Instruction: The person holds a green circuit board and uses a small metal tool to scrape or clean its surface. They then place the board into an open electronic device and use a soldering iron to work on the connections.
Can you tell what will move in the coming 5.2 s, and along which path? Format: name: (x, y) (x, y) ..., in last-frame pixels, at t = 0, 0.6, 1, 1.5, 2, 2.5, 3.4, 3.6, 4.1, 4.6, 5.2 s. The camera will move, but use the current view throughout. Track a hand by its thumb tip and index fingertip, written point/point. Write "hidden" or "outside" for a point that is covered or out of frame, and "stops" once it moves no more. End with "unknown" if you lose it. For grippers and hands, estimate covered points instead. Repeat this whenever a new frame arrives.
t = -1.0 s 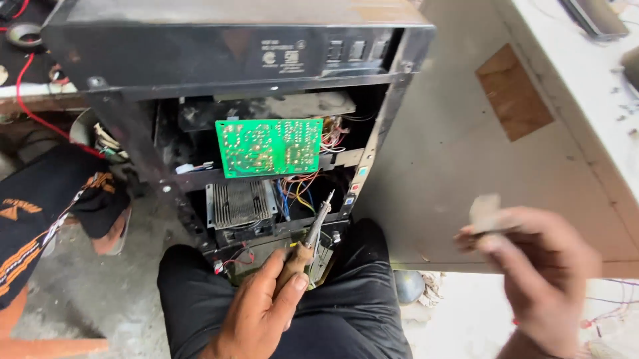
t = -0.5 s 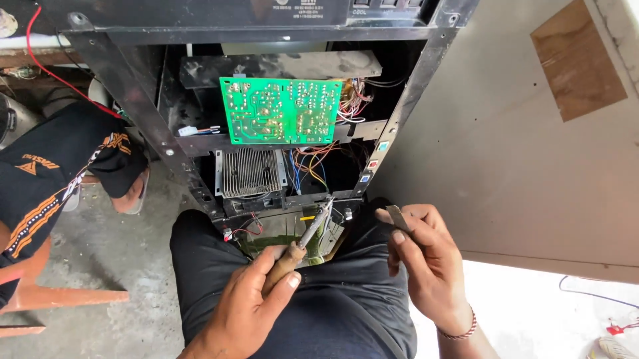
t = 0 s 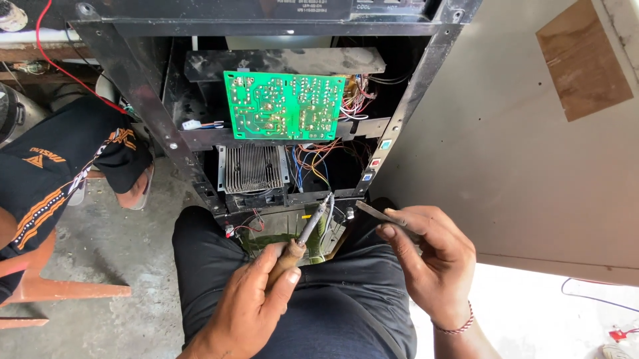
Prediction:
small flat metal file: (385, 217) (357, 217) (365, 208) (375, 204) (356, 216) (358, 214) (382, 200) (371, 203) (359, 192) (360, 195) (352, 206)
left hand: (293, 273)/(301, 254) (296, 276)/(298, 252) (293, 277)/(293, 247) (288, 274)/(291, 246) (296, 274)/(286, 245) (292, 272)/(284, 243) (286, 261)/(289, 242) (285, 261)/(295, 242) (282, 260)/(308, 262) (289, 264)/(305, 265) (280, 257)/(305, 272)
right hand: (387, 227)/(388, 219) (355, 223)/(357, 214) (363, 216)/(367, 206) (375, 213)/(380, 205) (357, 225)/(359, 216) (357, 219)/(358, 210) (382, 210)/(387, 207) (370, 215)/(376, 207) (358, 204)/(361, 199) (358, 206)/(360, 202) (352, 211)/(354, 206)

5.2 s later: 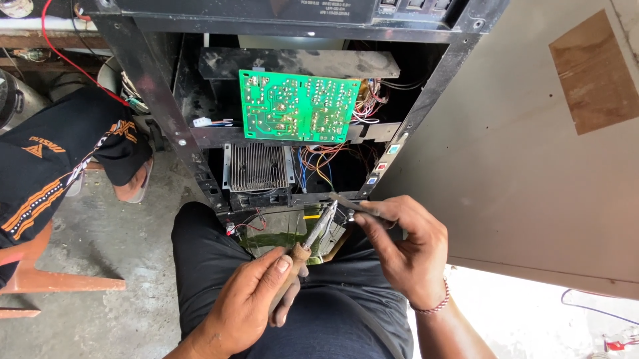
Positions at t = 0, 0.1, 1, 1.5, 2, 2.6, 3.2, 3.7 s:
small flat metal file: (361, 209) (372, 198) (359, 212) (364, 211) (352, 217) (361, 214) (364, 212) (356, 218)
left hand: (287, 258)/(310, 273) (284, 257)/(311, 268) (298, 267)/(309, 269) (290, 260)/(311, 270) (289, 262)/(308, 282) (293, 266)/(316, 270) (295, 267)/(310, 260) (295, 269)/(304, 253)
right hand: (362, 215)/(363, 209) (368, 209)/(371, 206) (356, 219)/(359, 216) (360, 220)/(366, 215) (351, 225)/(355, 219) (358, 225)/(359, 217) stops

